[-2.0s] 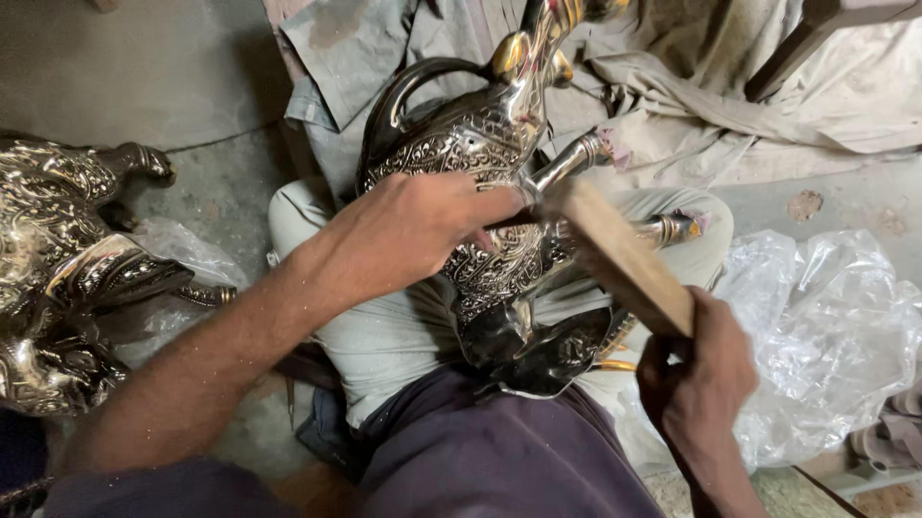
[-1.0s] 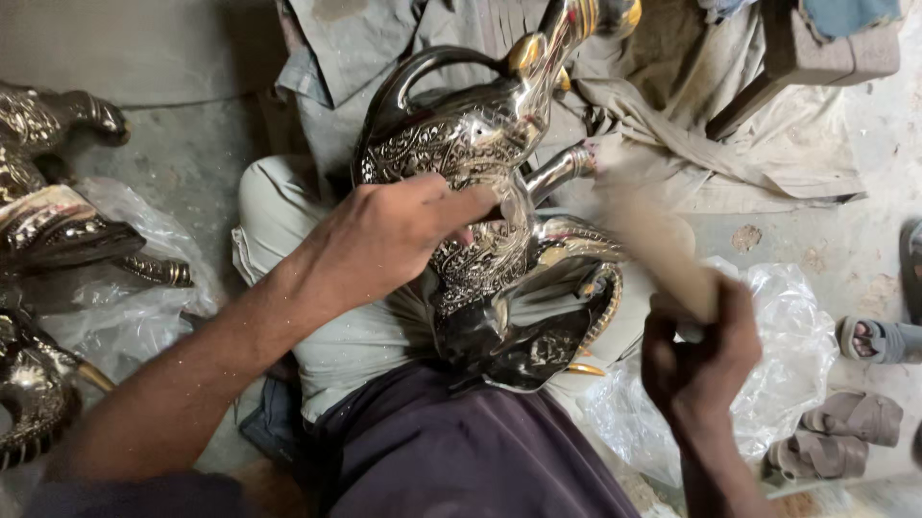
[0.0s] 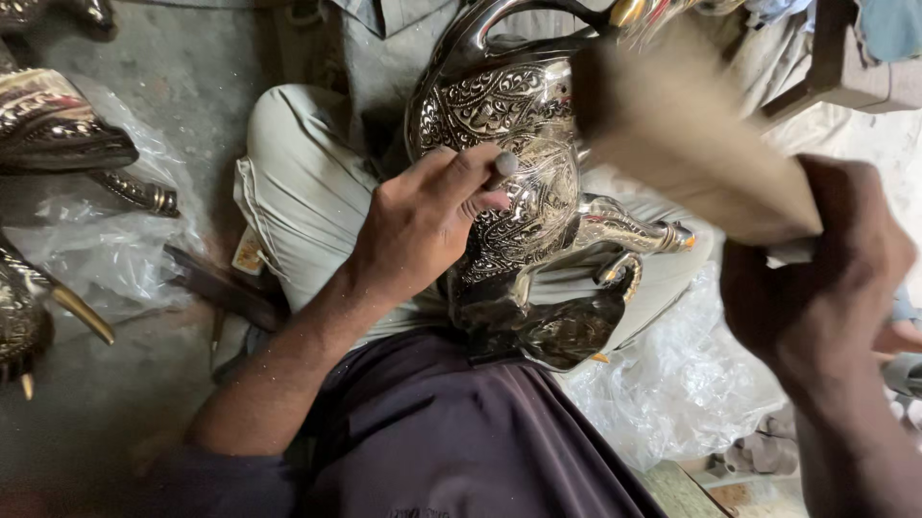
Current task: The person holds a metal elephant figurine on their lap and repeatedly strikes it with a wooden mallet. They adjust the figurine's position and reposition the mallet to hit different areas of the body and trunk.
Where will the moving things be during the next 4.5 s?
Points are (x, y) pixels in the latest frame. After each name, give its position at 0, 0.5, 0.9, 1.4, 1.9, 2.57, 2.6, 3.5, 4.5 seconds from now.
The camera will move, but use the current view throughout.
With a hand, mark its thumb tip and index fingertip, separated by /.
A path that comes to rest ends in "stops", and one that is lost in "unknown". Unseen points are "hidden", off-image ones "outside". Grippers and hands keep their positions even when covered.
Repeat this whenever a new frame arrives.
wooden mallet stick: (706, 155) (575, 137) (653, 170) (758, 295) (856, 145) (755, 53) (808, 26) (746, 34) (791, 55)
small metal chisel: (500, 170) (455, 173) (399, 186) (435, 66) (614, 48) (641, 71) (637, 74) (633, 77) (629, 95)
engraved metal elephant figurine: (521, 194) (516, 203) (532, 222) (532, 222) (530, 237) (533, 241) (531, 243) (526, 245) (525, 252)
left hand: (493, 187)/(507, 148) (483, 193)/(460, 176) (435, 191)/(416, 186) (483, 115)/(455, 57) (606, 123)/(598, 61) (614, 136)/(616, 75) (612, 136)/(615, 76) (605, 137)/(622, 91) (596, 147)/(617, 105)
right hand: (763, 200)/(786, 186) (724, 164)/(727, 136) (791, 198)/(844, 165) (693, 323)/(701, 326) (718, 268)/(748, 244) (769, 192)/(787, 151) (777, 191)/(797, 146) (761, 200)/(791, 163) (718, 219)/(771, 168)

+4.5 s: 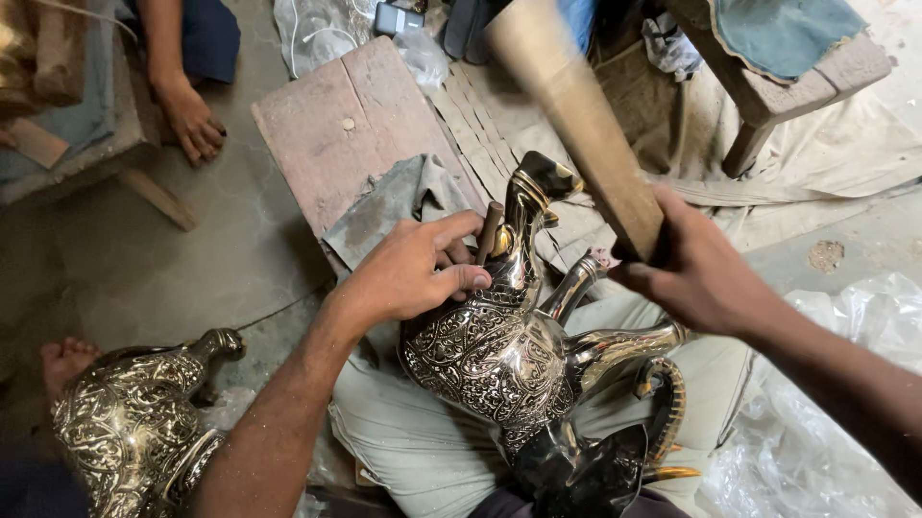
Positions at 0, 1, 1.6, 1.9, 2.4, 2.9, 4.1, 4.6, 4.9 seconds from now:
wooden mallet stick: (588, 141) (594, 160) (584, 244) (624, 196) (560, 116) (533, 186) (601, 94) (533, 205) (571, 150)
small metal chisel: (488, 235) (490, 237) (483, 246) (458, 232) (464, 234) (465, 234) (466, 247) stops
left hand: (485, 278)/(489, 241) (483, 277)/(493, 244) (476, 282)/(504, 244) (466, 274)/(456, 246) (474, 277)/(457, 256) (471, 279)/(467, 251) (467, 287)/(459, 262) (466, 290)/(474, 258) (466, 290)/(470, 259)
right hand: (626, 263)/(638, 208) (636, 275)/(645, 227) (652, 321)/(651, 297) (653, 303)/(678, 261) (616, 229)/(623, 177) (602, 246)/(608, 192) (618, 246)/(614, 209) (612, 256)/(617, 216) (618, 246)/(623, 207)

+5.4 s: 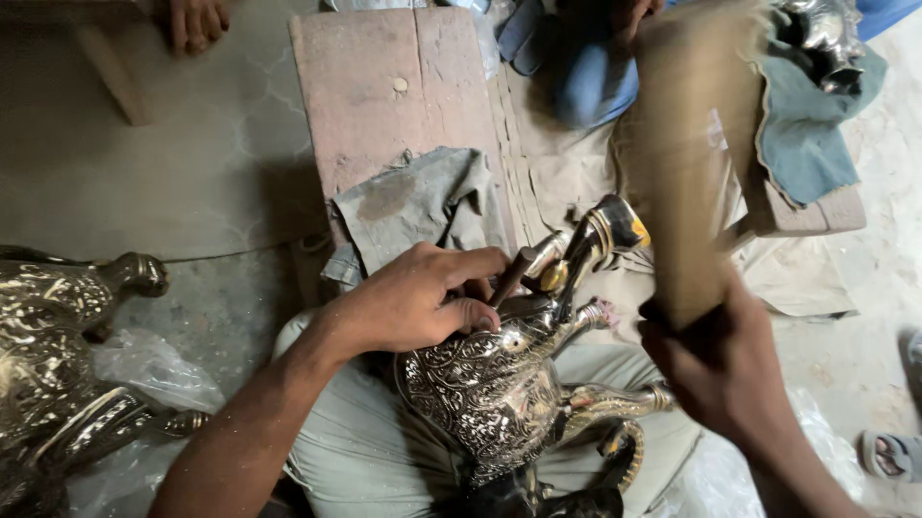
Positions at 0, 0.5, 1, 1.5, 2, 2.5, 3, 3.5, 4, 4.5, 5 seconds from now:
wooden mallet stick: (689, 180) (730, 377) (667, 393) (672, 391) (679, 234) (642, 226) (629, 218) (654, 203) (618, 298) (611, 268) (612, 257)
small metal chisel: (511, 278) (285, 345) (347, 355) (473, 282) (526, 300) (522, 286) (530, 285) (525, 291) (526, 306) (535, 292) (530, 290)
engraved metal elephant figurine: (490, 391) (477, 375) (477, 375) (477, 375) (485, 389) (484, 385) (494, 387) (494, 395) (500, 402) stops
left hand: (501, 319)/(514, 281) (329, 360)/(309, 338) (384, 374)/(366, 348) (509, 302)/(478, 268) (545, 311)/(535, 286) (540, 303)/(529, 271) (545, 304)/(538, 276) (545, 308)/(534, 280) (548, 310)/(544, 278) (552, 311)/(538, 295) (547, 309)/(532, 294)
right hand: (651, 324)/(666, 285) (672, 427)/(688, 423) (621, 424)/(629, 422) (628, 423)/(637, 420) (694, 388)/(755, 339) (704, 360)/(729, 316) (715, 350)/(750, 307) (709, 355)/(738, 307) (709, 333)/(712, 306) (717, 329)/(720, 302) (713, 346)/(737, 315)

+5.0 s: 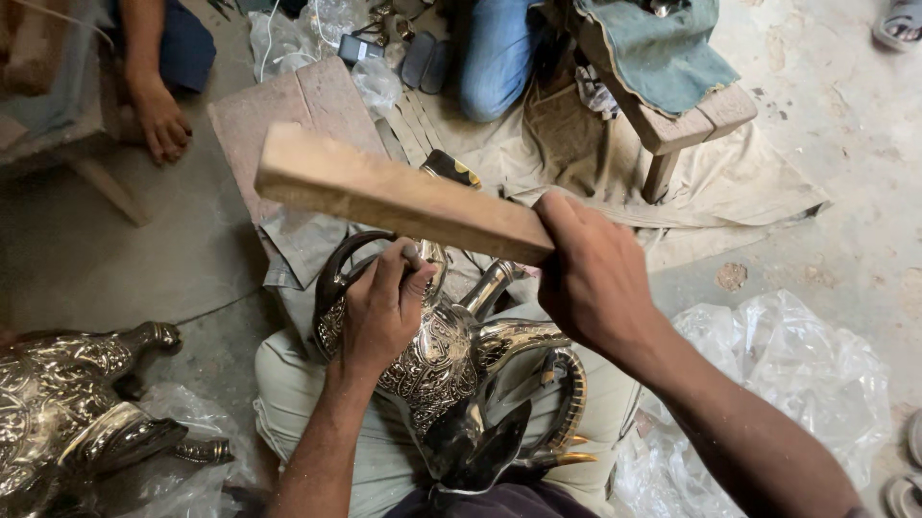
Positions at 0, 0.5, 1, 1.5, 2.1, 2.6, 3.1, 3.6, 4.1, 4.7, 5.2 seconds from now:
wooden mallet stick: (432, 206) (435, 217) (435, 201) (419, 165) (473, 235) (434, 226) (454, 236) (383, 178) (451, 241) (460, 244) (376, 231)
small metal chisel: (412, 256) (411, 257) (402, 262) (402, 255) (407, 266) (403, 260) (373, 254) (381, 267) (386, 277) stops
left hand: (430, 268)/(416, 259) (430, 266)/(411, 250) (422, 266)/(401, 250) (423, 263)/(403, 245) (423, 268)/(403, 240) (422, 268)/(407, 243) (395, 260)/(387, 255) (406, 269)/(389, 267) (404, 269)/(387, 257) stops
right hand: (548, 255)/(545, 222) (557, 257)/(541, 222) (534, 257)/(553, 220) (518, 249)/(529, 209) (538, 234)/(531, 216) (543, 257)/(524, 222) (561, 282)/(551, 244) (532, 262)/(499, 178) (515, 230)/(489, 207) (509, 234)/(499, 219) (513, 238)/(501, 219)

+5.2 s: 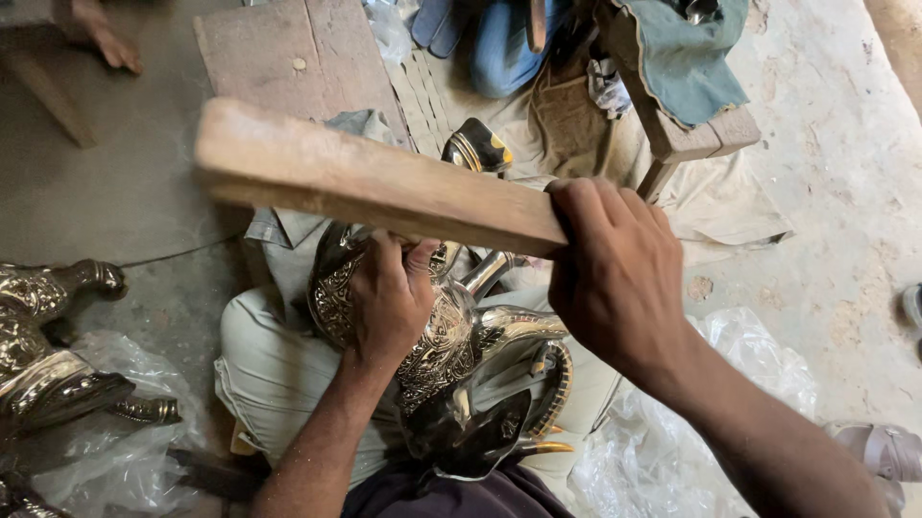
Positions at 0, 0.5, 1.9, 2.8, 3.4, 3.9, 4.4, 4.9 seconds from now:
wooden mallet stick: (418, 194) (495, 218) (482, 215) (464, 152) (436, 171) (433, 178) (454, 183) (393, 110)
small metal chisel: (405, 242) (409, 247) (411, 244) (398, 220) (394, 220) (396, 224) (399, 225) (379, 215)
left hand: (430, 243)/(414, 227) (433, 242)/(416, 237) (434, 239)/(421, 231) (422, 231)/(400, 216) (422, 233)/(401, 218) (421, 239)/(407, 225) (417, 234)/(402, 228) (408, 226)/(386, 227)
right hand: (567, 225)/(560, 204) (570, 215)/(567, 204) (581, 222)/(581, 208) (623, 215)/(611, 185) (544, 167)/(543, 168) (544, 180)/(545, 184) (547, 180)/(539, 176) (560, 172)/(532, 121)

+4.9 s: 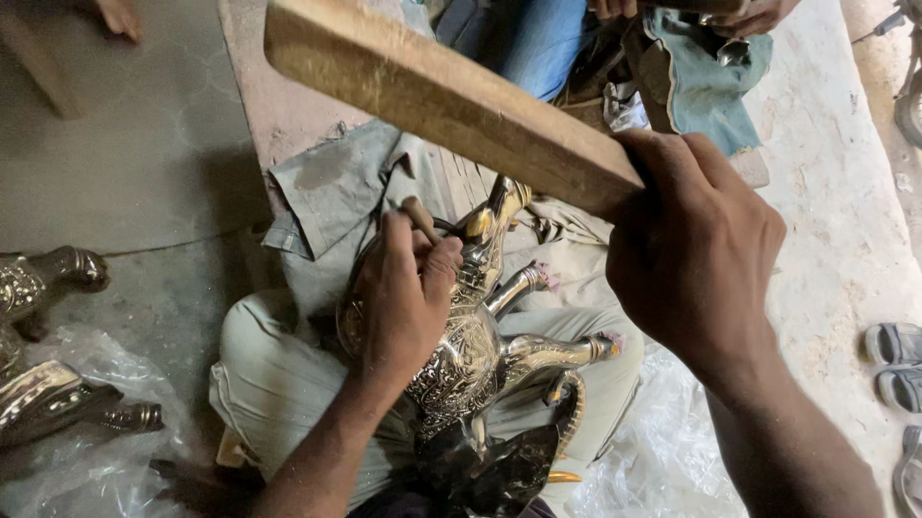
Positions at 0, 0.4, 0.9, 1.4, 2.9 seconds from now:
wooden mallet stick: (475, 115) (527, 182) (425, 140) (545, 192) (585, 169)
small metal chisel: (422, 220) (427, 233) (430, 229) (441, 231) hidden
engraved metal elephant figurine: (455, 348) (461, 356) (462, 357) (462, 354) (518, 286)
left hand: (453, 236)/(426, 233) (454, 242)/(433, 237) (461, 247)/(438, 237) (457, 247)/(439, 224) outside
right hand: (645, 204)/(630, 150) (575, 175)/(567, 158) (585, 184)/(578, 165) (592, 173)/(616, 178) (570, 295)/(578, 254)

